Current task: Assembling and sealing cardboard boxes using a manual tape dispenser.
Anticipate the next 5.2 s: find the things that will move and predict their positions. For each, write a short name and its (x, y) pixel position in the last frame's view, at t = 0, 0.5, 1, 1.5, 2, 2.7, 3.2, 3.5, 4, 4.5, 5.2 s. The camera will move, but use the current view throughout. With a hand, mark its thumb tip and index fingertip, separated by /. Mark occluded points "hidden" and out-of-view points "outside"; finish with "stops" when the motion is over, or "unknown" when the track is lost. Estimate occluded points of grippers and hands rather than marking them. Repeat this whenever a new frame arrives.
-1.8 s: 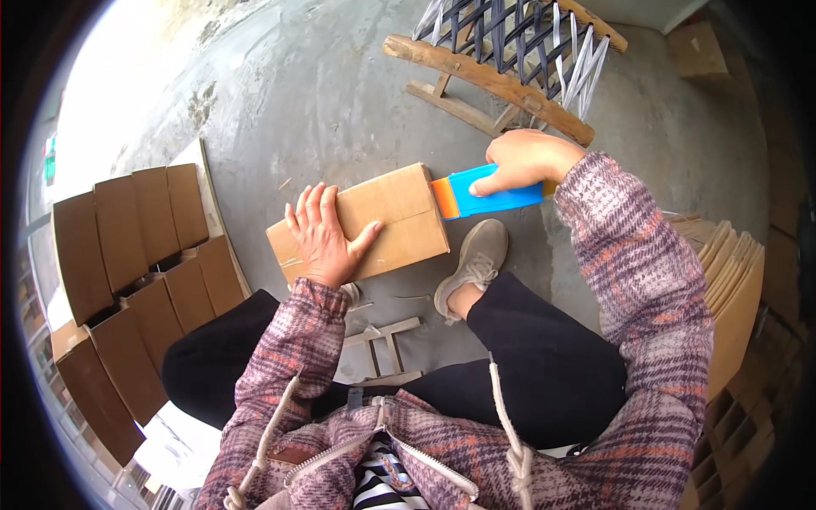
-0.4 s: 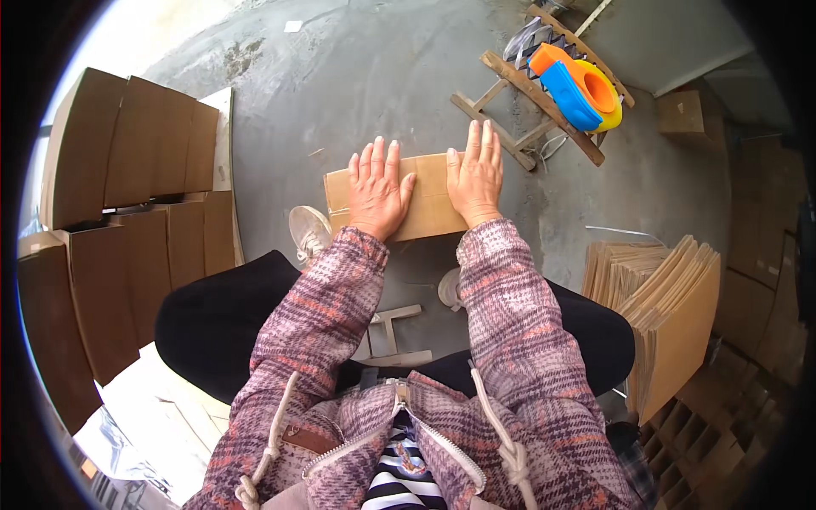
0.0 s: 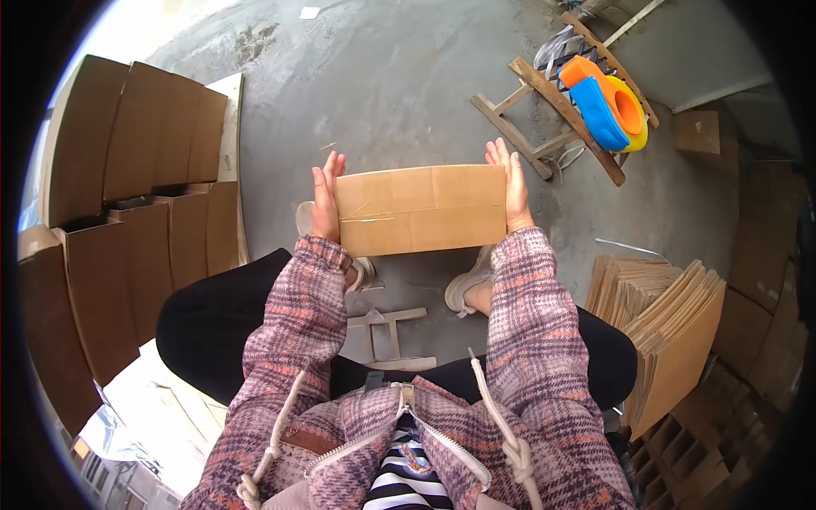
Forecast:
taped cardboard box: (421, 209) (425, 211) (426, 189) hidden hidden hidden hidden hidden hidden hidden hidden
untaped folding cardboard box: (680, 357) (680, 357) (680, 357) (680, 357) (680, 357) (680, 357) (677, 365) (669, 344) (679, 341) (432, 258) (399, 241)
left hand: (316, 166)/(335, 152) (331, 180)/(320, 181) (324, 183)/(329, 165) unknown
right hand: (516, 152)/(497, 140) (506, 171)/(501, 174) (536, 166)/(517, 158) unknown

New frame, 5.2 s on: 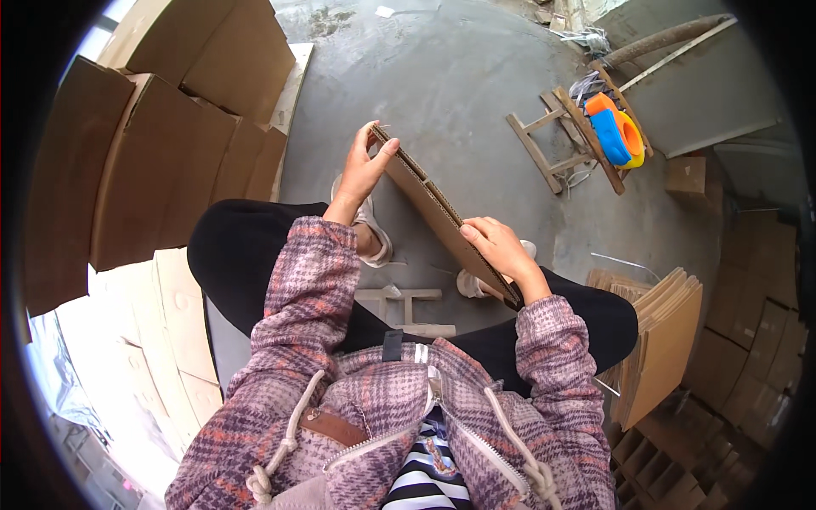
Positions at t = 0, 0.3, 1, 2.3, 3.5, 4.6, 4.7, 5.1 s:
untaped folding cardboard box: (440, 214) (435, 211) (477, 169) (485, 162) (479, 167) (471, 185) (470, 185) (462, 187)
left hand: (396, 142)/(377, 123) (391, 152)/(378, 129) (403, 162)/(398, 154) (454, 146)/(432, 147) (441, 166)/(441, 132) (462, 246)/(460, 195) (467, 257)/(466, 200) (459, 270)/(470, 224)
right hand: (466, 229)/(465, 223) (473, 220)/(480, 218) (514, 148)/(523, 130) (504, 204)/(508, 205) (522, 184)/(533, 172) (487, 122)/(483, 115) (488, 123)/(486, 115) (478, 123)/(473, 119)

